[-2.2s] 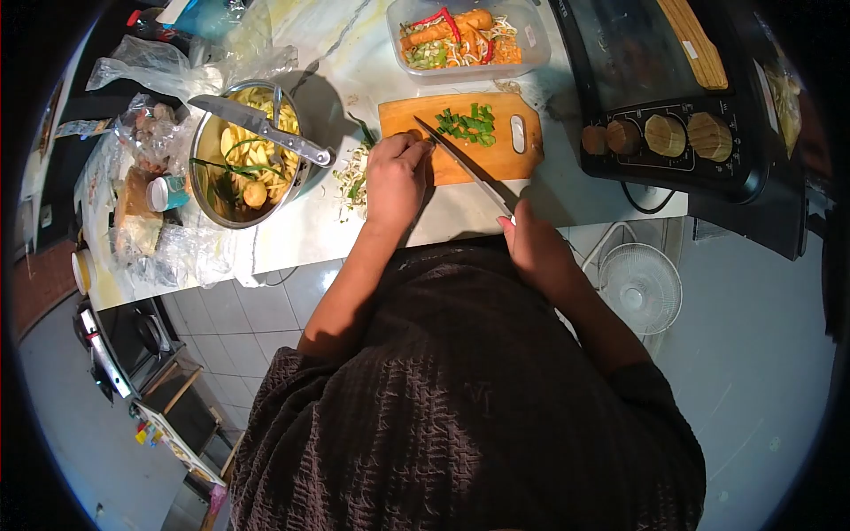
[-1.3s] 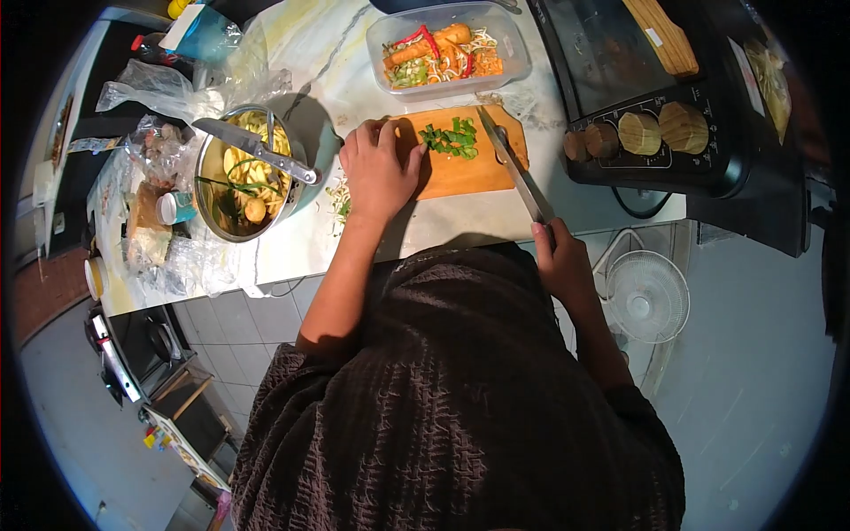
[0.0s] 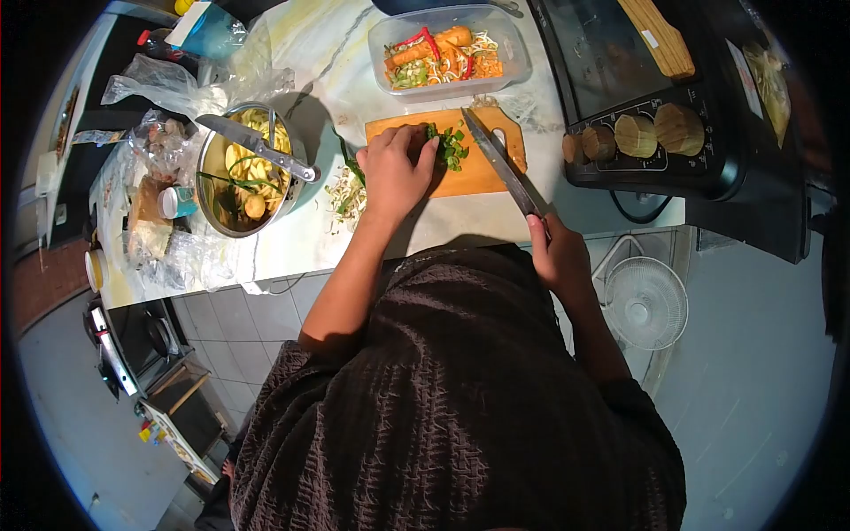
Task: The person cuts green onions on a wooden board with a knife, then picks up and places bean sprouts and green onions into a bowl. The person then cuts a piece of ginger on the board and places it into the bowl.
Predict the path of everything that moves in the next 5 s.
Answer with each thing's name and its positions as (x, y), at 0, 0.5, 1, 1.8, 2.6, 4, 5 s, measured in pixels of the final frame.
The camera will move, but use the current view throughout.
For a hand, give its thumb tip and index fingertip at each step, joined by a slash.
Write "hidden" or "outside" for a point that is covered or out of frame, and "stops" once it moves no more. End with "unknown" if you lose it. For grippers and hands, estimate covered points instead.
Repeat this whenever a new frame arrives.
long kitchen knife with dark handle: (507, 173) (544, 184) (561, 200) (501, 173) (472, 186) (462, 97) (470, 102)
chopped green onion pieces: (449, 146) (461, 144) (451, 145) (451, 145) (441, 150) (390, 56) (405, 77)
left hand: (434, 142)/(418, 129) (453, 130)/(443, 119) (525, 113)/(532, 91) (422, 163)/(422, 125) (429, 153)/(427, 139) (400, 66)/(395, 49) (394, 60)/(383, 63)
right hand: (533, 215)/(542, 229) (560, 229)/(563, 244) (569, 248)/(569, 261) (518, 210)/(523, 224) (497, 215)/(504, 233) (477, 113)/(498, 129) (500, 142)/(515, 152)

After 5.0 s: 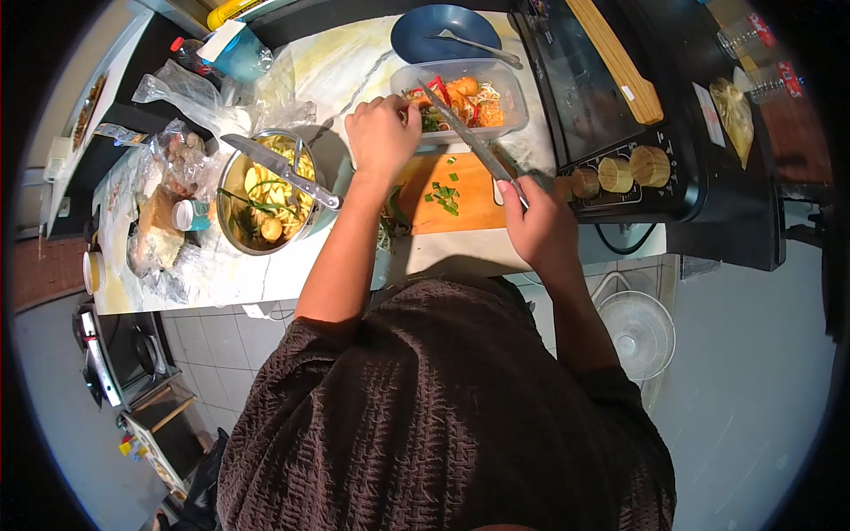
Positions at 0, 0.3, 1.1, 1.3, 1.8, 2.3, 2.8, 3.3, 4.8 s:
long kitchen knife with dark handle: (479, 147) (510, 186) (505, 197) (499, 207) (494, 215) (475, 226) (477, 227) (500, 195) (498, 212)
left hand: (414, 106)/(404, 108) (419, 125)/(416, 126) (431, 179)/(427, 168) (437, 176)/(433, 161) (427, 198)/(421, 182) (437, 202)/(431, 187) (430, 190)/(424, 183) (416, 173)/(410, 172) (434, 194)/(446, 179)
right hand: (503, 183)/(515, 191) (533, 228)/(540, 238) (529, 223)/(538, 234) (529, 227)/(536, 235) (522, 242)/(529, 250) (497, 249)/(504, 260) (500, 251)/(509, 267) (528, 230)/(530, 256) (522, 249)/(523, 255)

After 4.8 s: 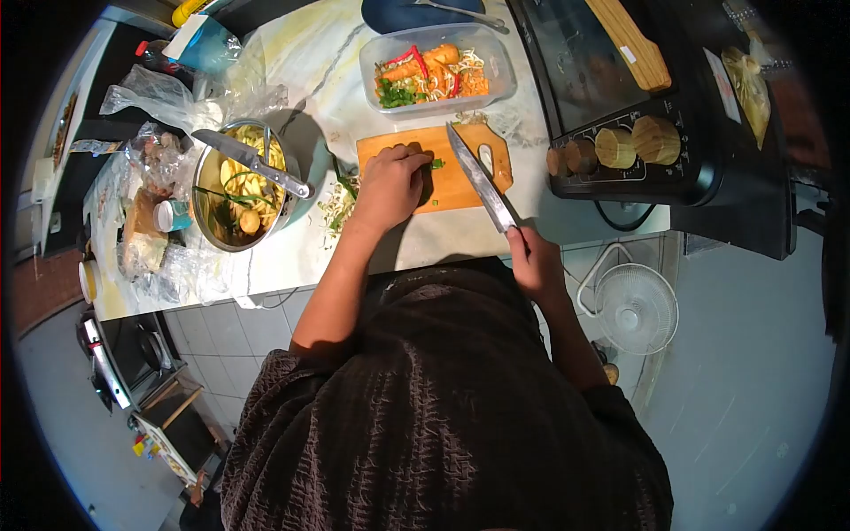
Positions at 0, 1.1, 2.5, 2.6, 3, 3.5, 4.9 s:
long kitchen knife with dark handle: (486, 189) (462, 207) (480, 171) (477, 144) (471, 131) (474, 141) (457, 216)
left hand: (414, 172)/(426, 155) (421, 192)/(416, 177) (389, 169)/(388, 159) (388, 170)/(387, 159) (391, 176)/(391, 162) (396, 179)/(396, 161) (411, 189)/(414, 173)
right hand: (513, 228)/(515, 234) (488, 244)/(495, 253) (515, 224)/(514, 243) (506, 201)/(502, 216) (493, 183)/(497, 159) (503, 198)/(508, 183) (491, 244)/(491, 247)

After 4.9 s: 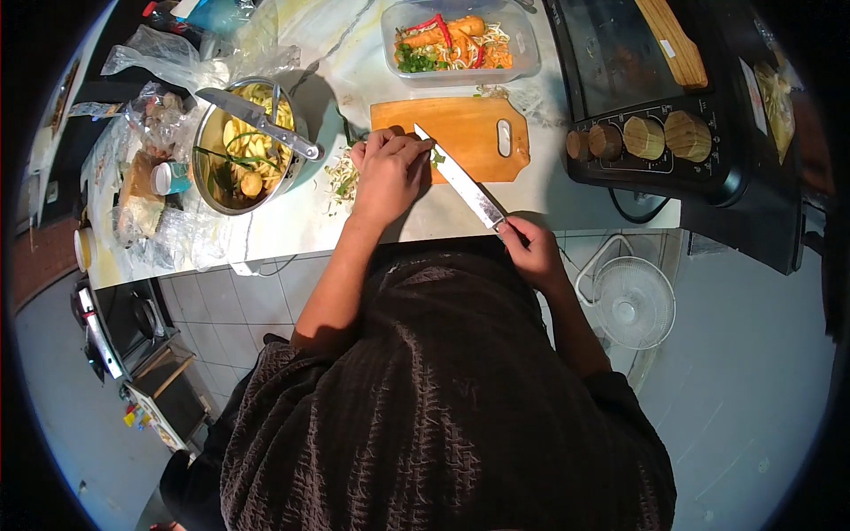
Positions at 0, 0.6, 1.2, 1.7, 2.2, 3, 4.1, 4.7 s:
long kitchen knife with dark handle: (470, 190) (466, 190) (474, 189) (498, 98) (471, 86) (449, 132) (454, 126) (454, 126)
bunch of short green onion leaves: (352, 135) (352, 135) hidden hidden hidden (376, 154) (369, 164) (388, 129)
left hand: (426, 158)/(430, 142) (424, 169)/(429, 148) (405, 154)/(411, 130) (387, 139)/(388, 122) (390, 139)/(387, 133) (379, 171)/(370, 167) (334, 191)/(326, 178) (347, 174)/(342, 172)
right hand: (503, 222)/(502, 225) (498, 224)/(499, 221) (507, 221)/(505, 225) (523, 149)/(523, 129) (508, 147)/(511, 116) (506, 170)/(503, 147) (382, 178)/(390, 159) (411, 145)/(412, 136)

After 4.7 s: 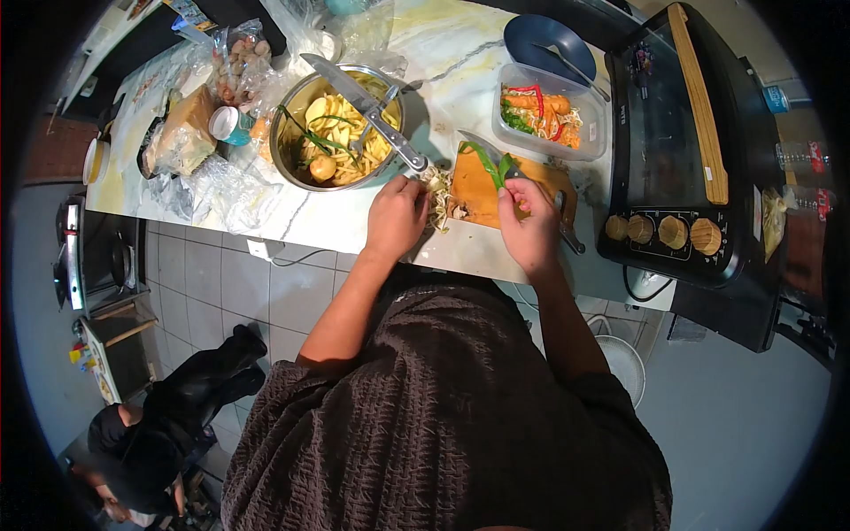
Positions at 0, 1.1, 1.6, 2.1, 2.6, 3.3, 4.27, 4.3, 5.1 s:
bunch of short green onion leaves: (495, 170) (318, 120) (316, 107) (239, 190) (279, 200) (287, 198) stops
long green onion leaf: (315, 137) (301, 128) (310, 122) (253, 207) (279, 211) (291, 199) stops
small pale green onion stub: hidden (263, 168) (255, 173) (226, 204) (242, 198) hidden hidden hidden hidden
left hand: (426, 194)/(420, 190) (256, 175)/(260, 179) (249, 180)/(253, 182) (224, 212)/(231, 214) (237, 210)/(239, 210) (300, 208)/(302, 203) (312, 232)/(313, 234) (305, 233)/(307, 235) (347, 227)/(346, 232)
right hand: (502, 189)/(506, 182) (316, 137)/(327, 135) (318, 129)/(322, 128) (237, 204)/(244, 191) (281, 205)/(287, 198) (419, 211)/(421, 202) (395, 208)/(394, 200) (386, 213)/(384, 205) (502, 229)/(509, 219)

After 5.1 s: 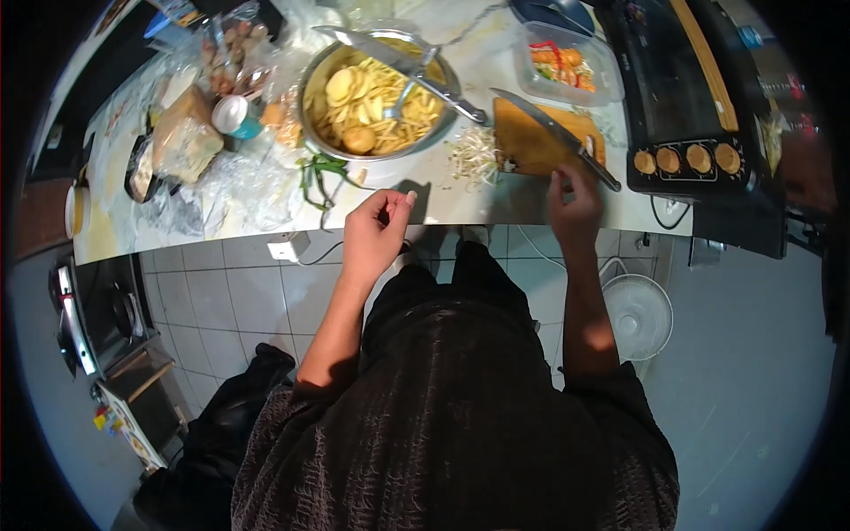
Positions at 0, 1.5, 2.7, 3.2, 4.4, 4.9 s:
long kitchen knife with dark handle: (559, 133) (579, 135) (580, 153) (577, 154) (602, 167) (593, 163)
small piece of ginger: hidden (514, 147) (549, 139) (549, 139) (558, 49) hidden
left hand: (409, 193)/(404, 200) (516, 148)/(505, 138) (552, 143)/(541, 137) (550, 141)/(544, 135) (561, 50)/(545, 43) (525, 142)/(510, 138)
right hand: (557, 173)/(561, 163) (606, 172)/(608, 167) (606, 188)/(605, 197) (605, 186)/(604, 192) (624, 204)/(617, 207) (619, 199)/(613, 204)

